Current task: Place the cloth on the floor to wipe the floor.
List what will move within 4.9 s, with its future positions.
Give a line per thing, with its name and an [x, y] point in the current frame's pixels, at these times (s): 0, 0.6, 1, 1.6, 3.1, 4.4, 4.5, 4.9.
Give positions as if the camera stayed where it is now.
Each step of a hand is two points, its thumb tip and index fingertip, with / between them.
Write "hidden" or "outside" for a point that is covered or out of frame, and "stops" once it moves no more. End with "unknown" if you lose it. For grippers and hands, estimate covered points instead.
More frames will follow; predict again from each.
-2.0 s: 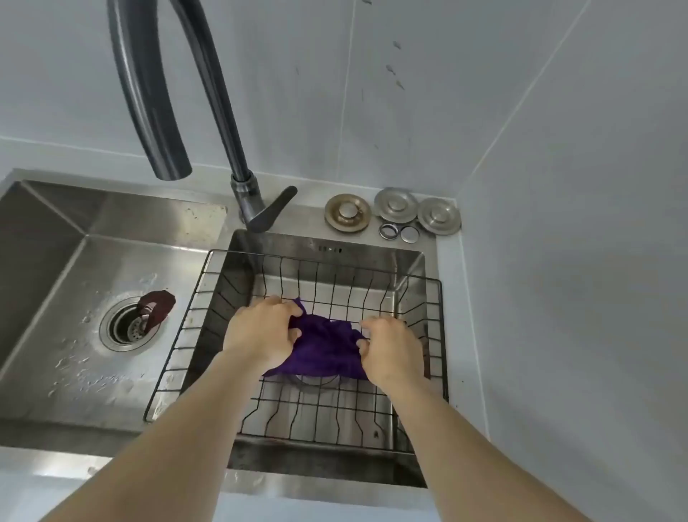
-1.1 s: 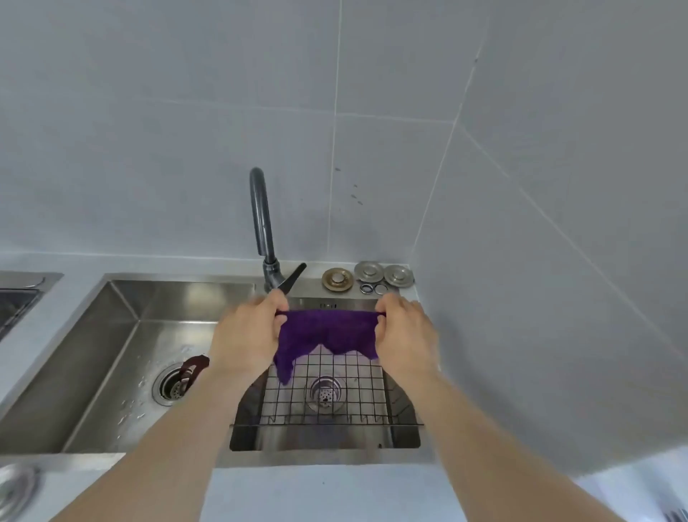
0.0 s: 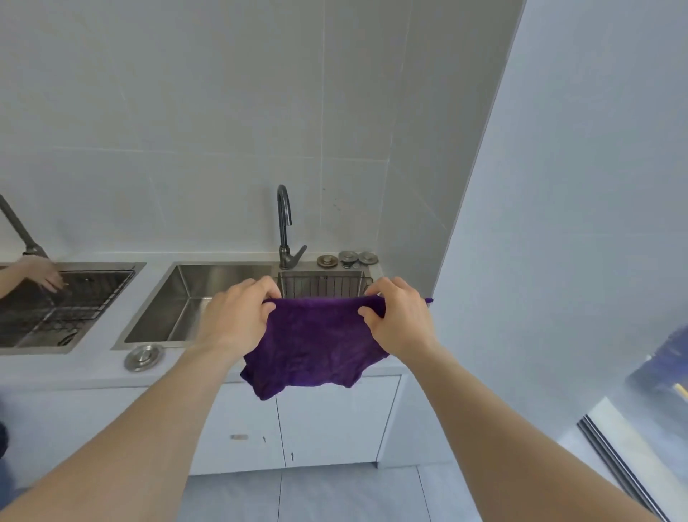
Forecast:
purple cloth: [317, 340] [334, 509] outside outside outside outside outside outside
left hand: [269, 300]/[275, 299] [284, 484]/[290, 481] outside outside outside stops
right hand: [366, 306]/[368, 297] [384, 473]/[384, 474] outside outside outside outside outside outside

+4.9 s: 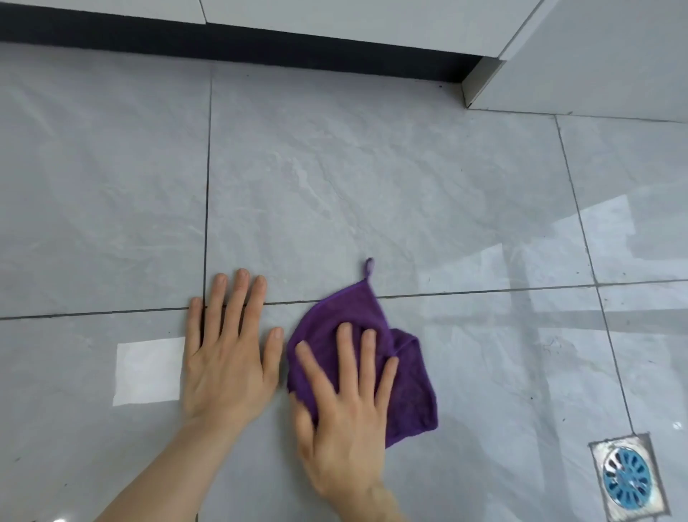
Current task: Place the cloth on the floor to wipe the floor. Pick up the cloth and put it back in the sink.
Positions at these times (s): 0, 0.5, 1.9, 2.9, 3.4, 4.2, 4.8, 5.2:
purple cloth: [360, 363] [466, 322] [372, 339] [379, 334] [385, 377] [387, 391] [361, 440] [374, 462]
left hand: [271, 330]/[251, 280] [270, 329]/[251, 280] [276, 332]/[249, 281] [277, 332]/[251, 279] [280, 329]/[252, 279] [374, 444]/[388, 368] [321, 507]/[340, 444] [337, 477]/[359, 440]
right hand: [295, 400]/[303, 347] [415, 318]/[428, 284] [317, 388]/[311, 337] [324, 375]/[322, 327] [333, 427]/[326, 375] [370, 436]/[395, 352] [394, 476]/[368, 439] [405, 479]/[386, 444]

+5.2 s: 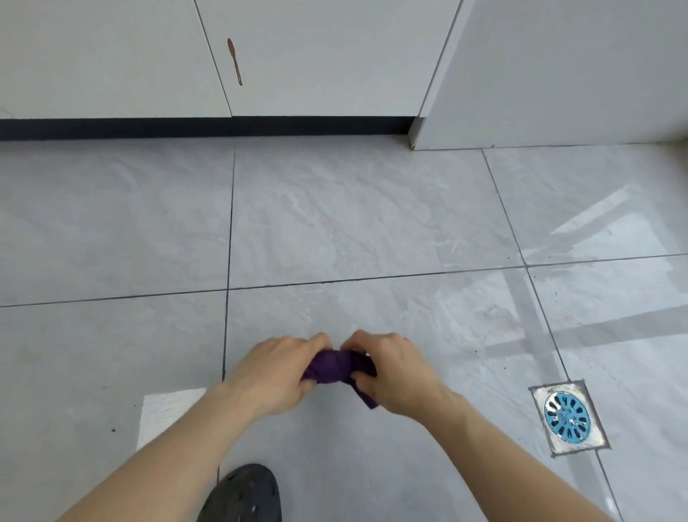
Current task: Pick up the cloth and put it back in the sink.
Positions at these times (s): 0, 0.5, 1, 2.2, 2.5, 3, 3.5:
purple cloth: [338, 367] [380, 178] hidden hidden hidden hidden hidden
left hand: [312, 377]/[327, 355] [294, 183]/[305, 138] unknown
right hand: [358, 376]/[345, 355] [483, 194]/[423, 156] unknown

